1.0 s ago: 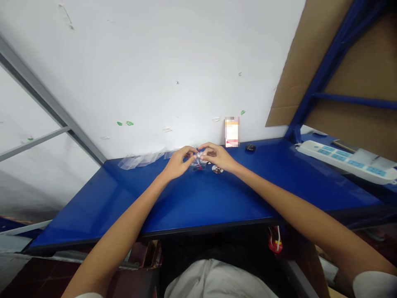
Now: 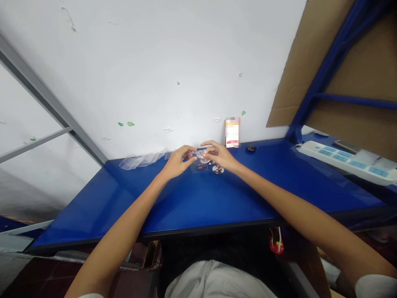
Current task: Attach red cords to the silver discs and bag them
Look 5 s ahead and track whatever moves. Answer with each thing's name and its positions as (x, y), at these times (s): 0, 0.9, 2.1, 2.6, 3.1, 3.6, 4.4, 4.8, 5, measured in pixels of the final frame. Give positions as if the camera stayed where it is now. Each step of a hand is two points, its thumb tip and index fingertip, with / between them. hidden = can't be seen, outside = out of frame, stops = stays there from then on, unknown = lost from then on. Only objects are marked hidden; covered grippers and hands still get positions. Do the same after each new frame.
small clear bag with discs: (200, 162) (200, 165) (174, 163) (173, 164) (173, 164) (170, 164) stops
small clear plastic bag: hidden hidden hidden hidden hidden (144, 161) (171, 157) (189, 154) (200, 167)
silver disc with red cord: hidden hidden hidden hidden hidden (205, 160) (207, 153) (206, 157) (211, 149)
left hand: (197, 158)/(198, 153) (196, 159)/(198, 161) (176, 150)/(176, 147) (177, 149)/(175, 147) (179, 147)/(178, 147) (149, 149)/(150, 150) unknown
right hand: (202, 156)/(200, 147) (201, 158)/(200, 161) unknown

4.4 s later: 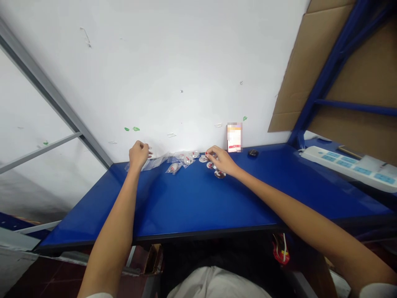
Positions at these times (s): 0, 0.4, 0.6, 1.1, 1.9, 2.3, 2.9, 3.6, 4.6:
small clear plastic bag: (175, 161) (192, 158) (202, 171) (202, 172) (202, 172) (202, 173) (200, 175) (202, 174) (202, 160)
right hand: (208, 155)/(206, 157) (209, 159)/(209, 160) (213, 154)/(211, 154) (203, 161)/(203, 163) (202, 163)/(201, 164) (201, 165)/(200, 166) (205, 180)/(204, 176) (209, 173)/(207, 176) (208, 154)/(203, 152)

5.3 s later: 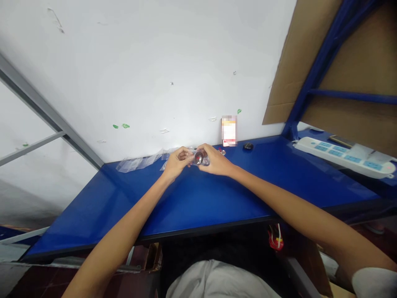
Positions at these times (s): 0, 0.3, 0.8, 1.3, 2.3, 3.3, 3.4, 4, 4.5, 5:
small clear plastic bag: (197, 157) (198, 156) (197, 156) (198, 156) (199, 151) (202, 143) (202, 143) (203, 142) (203, 143) (201, 146)
silver disc with red cord: (200, 157) (202, 157) (202, 157) (202, 158) (206, 155) (209, 148) (210, 148) (210, 148) (210, 149) (209, 152)
left hand: (197, 158)/(193, 157) (191, 154)/(196, 159) (194, 155)/(195, 156) (195, 156)/(197, 156) (191, 152)/(195, 154) (203, 166)/(210, 164) (203, 167)/(210, 165) (200, 165)/(208, 161) (204, 168)/(209, 163) (199, 167)/(201, 164)
right hand: (201, 166)/(198, 153) (199, 166)/(199, 155) (198, 167)/(200, 155) (197, 167)/(199, 154) (205, 163)/(202, 150) (206, 155)/(205, 143) (206, 154)/(206, 143) (207, 154)/(207, 142) (207, 154)/(207, 143) (206, 157)/(205, 146)

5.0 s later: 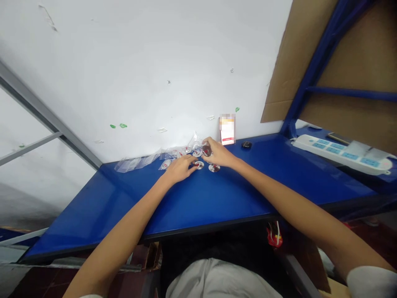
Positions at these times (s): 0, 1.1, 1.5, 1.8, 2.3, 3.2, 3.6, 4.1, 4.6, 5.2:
small clear plastic bag: (198, 145) (196, 155) (195, 157) (195, 156) (196, 151) (195, 157) stops
silver disc with red cord: (207, 151) (204, 160) (202, 160) (202, 159) hidden hidden hidden hidden hidden hidden
silver disc with red cord: (199, 165) (190, 155) (195, 158) (198, 159) (201, 157) (195, 160) stops
left hand: (197, 166)/(199, 163) (188, 154)/(186, 152) (193, 157)/(188, 157) (192, 156)/(186, 154) (188, 151)/(188, 149) (193, 158)/(195, 156) (193, 156)/(195, 156) (193, 156)/(194, 157) (195, 158)/(193, 158) (192, 159)/(191, 153)
right hand: (204, 156)/(202, 144) (201, 166)/(194, 149) (199, 167)/(191, 151) (199, 165)/(193, 150) (196, 162)/(197, 149) (198, 158)/(196, 159) (197, 157)/(199, 159) (198, 154)/(202, 161) (199, 152)/(201, 159) (200, 155)/(198, 155)

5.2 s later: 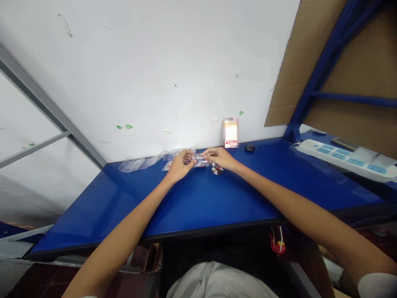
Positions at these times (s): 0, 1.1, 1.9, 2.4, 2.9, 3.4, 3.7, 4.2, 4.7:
small clear plastic bag: (201, 161) (199, 162) (200, 159) (201, 160) (201, 167) (204, 167) (202, 163) (201, 164) (184, 151)
silver disc with red cord: (201, 161) hidden (201, 162) (201, 162) hidden hidden hidden (202, 164) (186, 151)
left hand: (196, 161)/(195, 155) (201, 166)/(201, 162) (197, 161)/(197, 155) (197, 160)/(199, 162) (198, 167)/(198, 166) (197, 168)/(200, 169) (202, 170)/(202, 165) (200, 161)/(199, 161) (184, 145)/(182, 146)
right hand: (203, 157)/(201, 157) (202, 163)/(201, 165) (203, 157)/(202, 157) (204, 159)/(203, 159) (206, 165)/(203, 165) (205, 172)/(204, 168) (206, 164)/(204, 165) (205, 157)/(199, 153) (210, 152)/(205, 148)

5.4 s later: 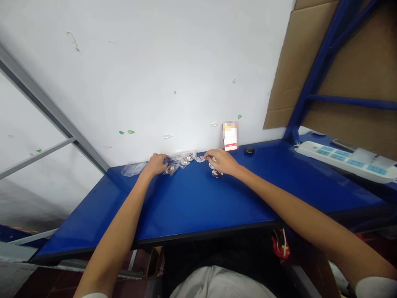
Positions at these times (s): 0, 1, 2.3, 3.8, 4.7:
small clear plastic bag: hidden (164, 160) (153, 151) (199, 160) (206, 171)
left hand: (167, 165)/(171, 161) (163, 157)/(166, 154) (148, 147)/(151, 147) (198, 165)/(201, 159) (204, 171)/(204, 170)
right hand: (209, 158)/(204, 160) (212, 157)/(207, 159) (212, 159)/(208, 160) (204, 163)/(204, 169) (202, 161)/(203, 178)

